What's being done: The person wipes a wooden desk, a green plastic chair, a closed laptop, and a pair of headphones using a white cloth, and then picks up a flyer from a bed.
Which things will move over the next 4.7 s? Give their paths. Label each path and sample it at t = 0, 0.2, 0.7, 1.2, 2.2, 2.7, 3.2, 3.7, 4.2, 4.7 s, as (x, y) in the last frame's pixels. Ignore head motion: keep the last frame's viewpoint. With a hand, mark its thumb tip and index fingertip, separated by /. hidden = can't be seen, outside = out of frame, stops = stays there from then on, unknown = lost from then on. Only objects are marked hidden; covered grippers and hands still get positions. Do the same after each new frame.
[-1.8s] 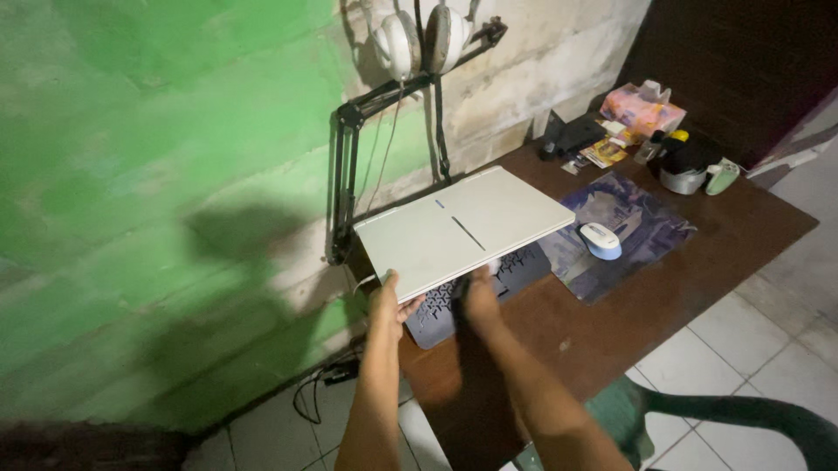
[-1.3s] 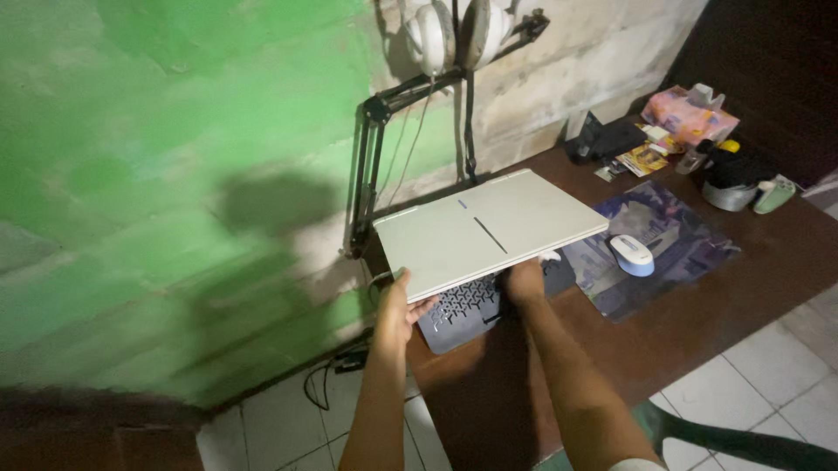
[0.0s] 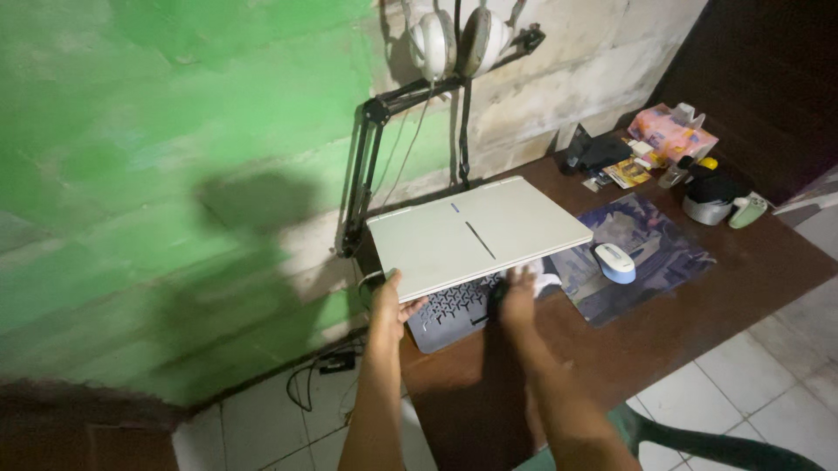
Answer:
white cloth: (537, 275) (446, 297) (538, 266) (447, 306) (565, 289) (556, 298) (552, 300) (557, 291) (538, 282) (541, 284)
white laptop: (477, 241) (478, 239) (486, 241) (481, 244) (475, 255) (473, 263) stops
left hand: (398, 271)/(413, 278) (398, 270)/(411, 278) (403, 274)/(415, 279) (400, 276)/(415, 281) (410, 301)/(423, 306) (421, 313)/(419, 318) (423, 317)/(415, 332) (412, 313)/(406, 316) (410, 313)/(409, 318) (412, 312)/(413, 320)
right hand: (507, 282)/(516, 262) (439, 313)/(433, 297) (496, 240)/(506, 226) (437, 323)/(431, 314) (582, 263)/(584, 259) (561, 269)/(572, 266) (558, 271)/(569, 266) (553, 265)/(568, 260) (533, 256)/(556, 246) (534, 258)/(553, 252)

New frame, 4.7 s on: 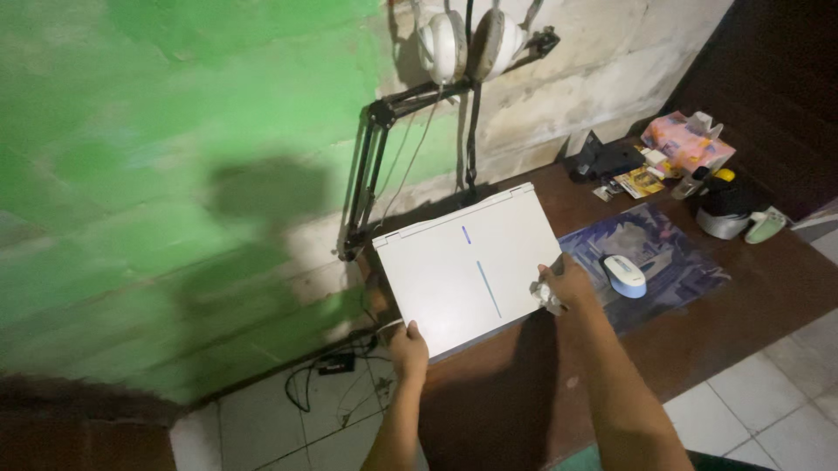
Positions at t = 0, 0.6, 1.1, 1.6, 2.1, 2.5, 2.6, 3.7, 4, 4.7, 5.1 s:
white cloth: (546, 296) (539, 273) (495, 261) (437, 233) (414, 217) (461, 200) (435, 210) (462, 200) (507, 196) (508, 184) (515, 240)
left hand: (413, 321)/(414, 328) (411, 325)/(397, 319) (414, 314)/(397, 296) (407, 293)/(386, 271) (417, 296)/(392, 272) (418, 297)/(391, 273) (418, 298)/(391, 275) (420, 295)/(393, 271) (421, 295)/(393, 270) (457, 319)/(442, 286) (451, 330)/(438, 298)
right hand: (541, 269)/(560, 262) (540, 257)/(576, 254) (492, 283)/(492, 273) (435, 256)/(425, 235) (406, 235)/(404, 215) (454, 215)/(450, 201) (431, 231)/(424, 213) (460, 217)/(454, 202) (487, 218)/(499, 196) (486, 200)/(496, 176) (499, 252)/(522, 230)

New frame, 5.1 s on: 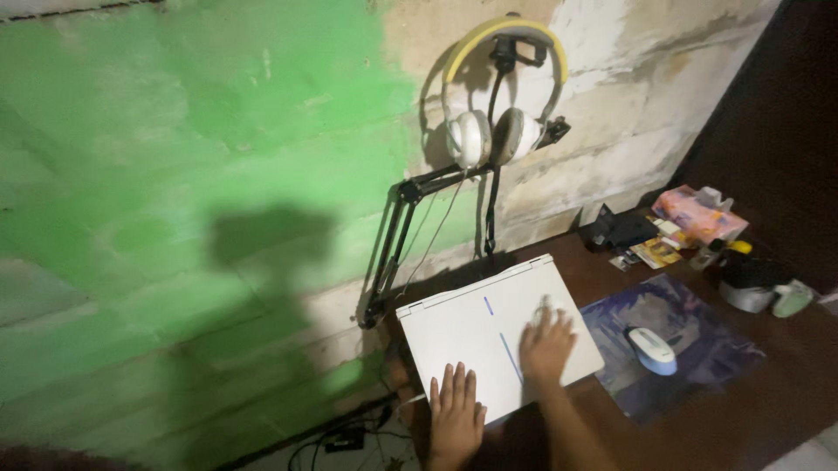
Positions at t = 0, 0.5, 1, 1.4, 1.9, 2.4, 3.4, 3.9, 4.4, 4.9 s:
white cloth: (543, 311) (538, 360) (475, 364) (427, 247) (434, 210) (435, 205) (439, 202) (450, 198) (436, 205) (423, 218)
left hand: (485, 407)/(470, 371) (470, 408)/(450, 374) (456, 350)/(442, 325) (389, 281)/(381, 261) (404, 232)/(395, 209) (408, 223)/(405, 211) (407, 224)/(404, 213) (408, 226)/(405, 215) (408, 224)/(405, 213) (398, 230)/(404, 223)
right hand: (528, 324)/(551, 302) (522, 382)/(521, 356) (461, 390)/(456, 361) (417, 261)/(425, 239) (426, 216)/(440, 202) (430, 216)/(435, 194) (429, 219)/(430, 197) (438, 212)/(442, 192) (428, 221)/(431, 200) (412, 242)/(418, 212)

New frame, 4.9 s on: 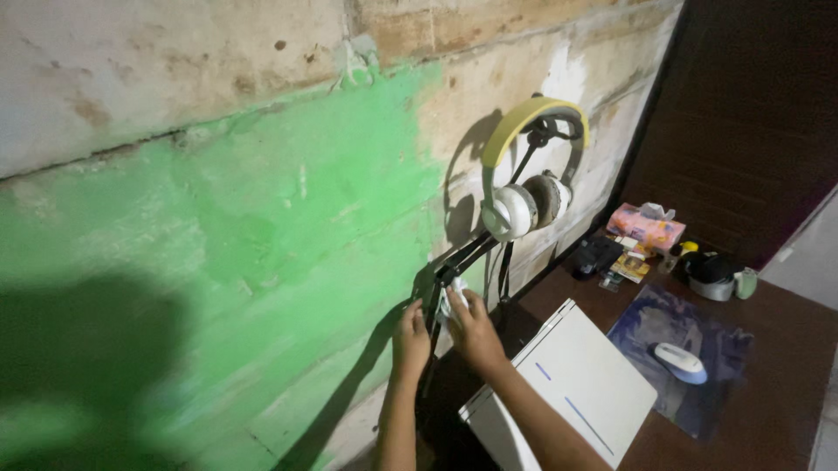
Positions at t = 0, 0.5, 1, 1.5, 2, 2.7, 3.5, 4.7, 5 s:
white cloth: (456, 296) (440, 336) (438, 344) (429, 345) (430, 365) (411, 387) (442, 320) (454, 354) (437, 342)
left hand: (419, 311)/(420, 301) (412, 328)/(416, 320) (398, 345)/(406, 336) (382, 378)/(388, 370) (377, 390)/(378, 383) (377, 394)/(377, 388) (407, 388)/(407, 367) (441, 359)/(434, 354) (417, 353)/(428, 347)
right hand: (448, 324)/(451, 291) (443, 353)/(435, 340) (439, 357)/(431, 331) (429, 372)/(417, 354) (416, 386)/(412, 373) (410, 409)/(400, 387) (443, 347)/(435, 314) (452, 351)/(456, 334) (438, 361)/(433, 335)

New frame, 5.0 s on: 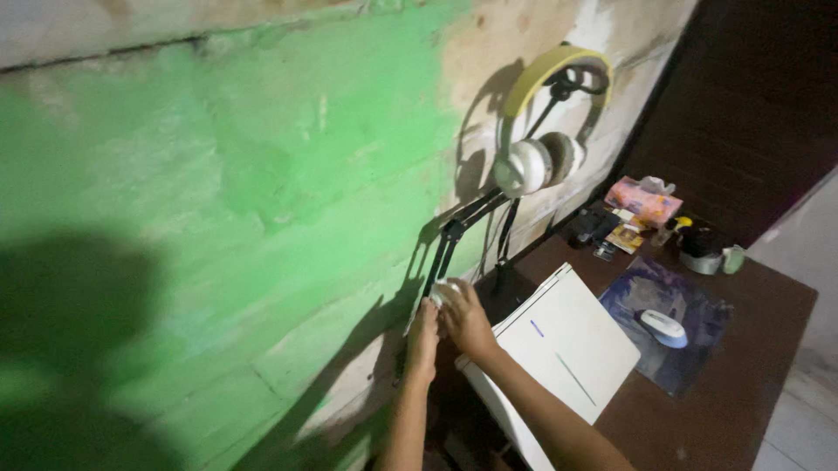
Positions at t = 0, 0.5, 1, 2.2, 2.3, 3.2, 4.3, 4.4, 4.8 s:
white cloth: (444, 293) (448, 288) (542, 265) (546, 170) (555, 161) (527, 178) (618, 97) (640, 88) (651, 104)
white and yellow headphones: (553, 124) (553, 124) (553, 124) (553, 124) (553, 124) (553, 124) (556, 117) (573, 110) (608, 156)
left hand: (423, 304)/(432, 300) (439, 296)/(437, 290) (490, 283)/(483, 271) (483, 212)/(476, 206) (487, 212)/(476, 206) (487, 213)/(479, 206) (505, 124)/(489, 98) (521, 118)/(506, 91) (594, 197)/(586, 171)
right hand: (444, 311)/(441, 287) (444, 310)/(442, 292) (548, 269)/(549, 251) (548, 178)/(543, 172) (559, 168)/(554, 160) (519, 196)/(526, 185) (606, 100)/(612, 84) (627, 89)/(634, 71) (640, 121)/(645, 105)

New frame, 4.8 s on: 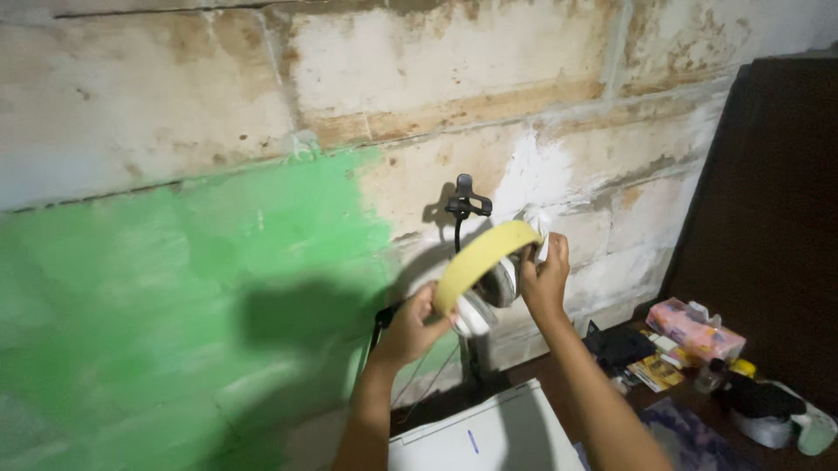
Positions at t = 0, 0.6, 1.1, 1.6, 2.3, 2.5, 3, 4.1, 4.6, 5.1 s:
white cloth: (538, 233) (544, 309) (474, 322) (477, 312) (443, 375) (451, 407) (463, 307) (443, 196) (442, 192) (484, 200)
white and yellow headphones: (484, 275) (462, 382) (453, 398) (443, 409) (433, 371) (435, 361) (444, 392) (440, 358) stops
left hand: (453, 308)/(450, 286) (447, 363)/(467, 370) (414, 367)/(471, 383) (381, 367)/(453, 379) (386, 320)/(448, 323) (411, 308)/(443, 318) (438, 340)/(456, 364) (435, 310)/(452, 328) (431, 311)/(449, 331) (427, 311)/(443, 332)
right hand: (530, 247)/(533, 234) (542, 322)/(537, 328) (472, 346)/(471, 327) (491, 318)/(487, 314) (450, 419)/(435, 397) (453, 445)/(440, 430) (464, 328)/(465, 308) (438, 203)/(449, 192) (437, 204)/(445, 191) (473, 210)/(481, 188)

